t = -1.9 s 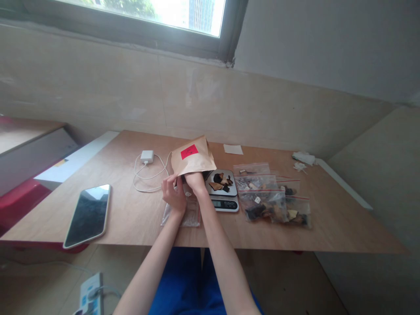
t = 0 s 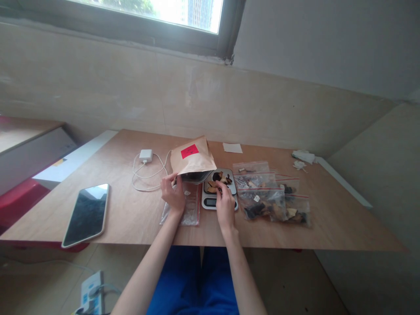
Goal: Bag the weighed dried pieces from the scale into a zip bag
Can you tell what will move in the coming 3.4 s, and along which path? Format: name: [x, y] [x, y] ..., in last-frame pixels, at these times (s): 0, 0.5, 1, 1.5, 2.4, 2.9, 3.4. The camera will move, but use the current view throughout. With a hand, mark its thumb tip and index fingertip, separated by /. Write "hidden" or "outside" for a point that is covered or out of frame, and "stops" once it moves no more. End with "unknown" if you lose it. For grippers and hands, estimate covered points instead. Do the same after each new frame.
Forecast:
right hand: [220, 190]/[215, 181] [213, 195]/[206, 187] [232, 188]/[236, 191] [232, 186]/[231, 186] [206, 193]/[193, 182] [187, 173]/[183, 171] [185, 167]/[182, 162]

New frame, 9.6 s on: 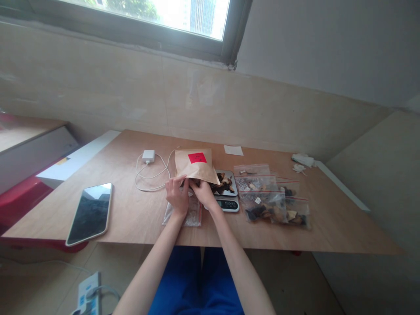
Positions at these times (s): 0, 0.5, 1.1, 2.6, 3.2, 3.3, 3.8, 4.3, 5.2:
left hand: [186, 179]/[185, 178] [188, 179]/[186, 177] [187, 179]/[186, 179] [176, 176]/[175, 177] stops
right hand: [188, 179]/[185, 176] [192, 180]/[189, 175] [199, 184]/[193, 180] [218, 170]/[216, 168] [222, 164]/[221, 162] [225, 161]/[227, 161] [229, 159]/[232, 164] [234, 159]/[233, 166] [229, 173]/[224, 172]

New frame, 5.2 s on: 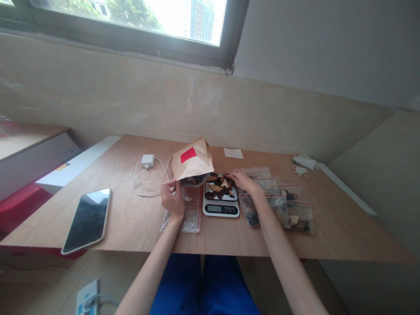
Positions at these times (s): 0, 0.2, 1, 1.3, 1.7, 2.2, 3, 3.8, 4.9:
kraft paper pouch with red label: [193, 161] [193, 161] [193, 162] [193, 161] [199, 167] [199, 162] [202, 149] stops
clear zip bag with red seal: [186, 214] [186, 214] [186, 214] [186, 214] [186, 214] [186, 214] [186, 214] [175, 206] [217, 208]
small dark dried piece: hidden hidden [235, 171] [236, 174] [222, 166] hidden hidden hidden hidden
left hand: [176, 181]/[176, 181] [177, 181]/[175, 181] [177, 181]/[176, 181] [177, 181]/[176, 181] [188, 170]/[186, 169] [193, 152]/[191, 154] [186, 158]/[176, 148] [190, 205]/[181, 208] [183, 199]/[186, 206]
right hand: [228, 176]/[223, 176] [229, 176]/[223, 171] [236, 172]/[238, 172] [236, 174]/[239, 177] [228, 168]/[226, 167] [212, 151]/[200, 155] [213, 182]/[202, 183] [224, 250]/[213, 258] [228, 198]/[224, 202]

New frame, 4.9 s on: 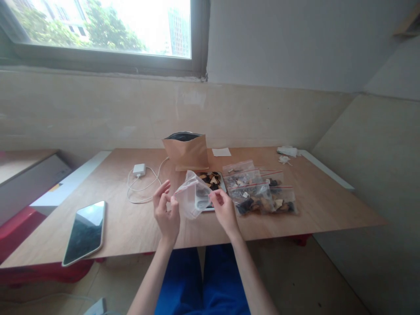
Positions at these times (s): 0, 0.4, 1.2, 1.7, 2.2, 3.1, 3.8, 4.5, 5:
clear zip bag with red seal: [192, 194] [181, 184] [180, 183] [179, 183] [178, 183] [181, 184] stops
bunch of brown and tan dried pieces: [210, 180] [210, 180] [206, 183] [206, 182] [213, 178] [207, 183] [190, 176] [189, 186] [188, 187]
left hand: [171, 197]/[175, 203] [169, 183]/[174, 184] unknown
right hand: [214, 192]/[211, 196] [213, 190]/[212, 184] [213, 186]/[213, 184] [213, 180]/[214, 178] [187, 176]/[187, 171] [200, 187]/[202, 189] [186, 168]/[190, 174] [194, 179]/[189, 177] [207, 183]/[210, 174]

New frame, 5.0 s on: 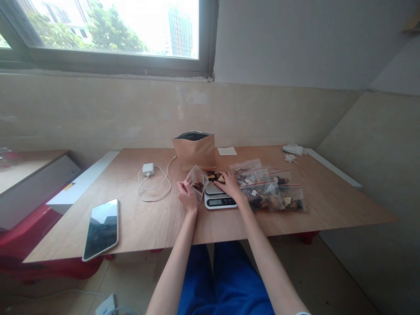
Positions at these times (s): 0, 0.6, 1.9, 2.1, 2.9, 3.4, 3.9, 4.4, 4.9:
right hand: [215, 182]/[217, 173] [217, 179]/[217, 171] [225, 184]/[221, 181] [226, 185]/[219, 186] [214, 175]/[209, 170] [209, 180]/[208, 174] [213, 177]/[212, 176] [198, 175]/[199, 176] [200, 164]/[198, 167]

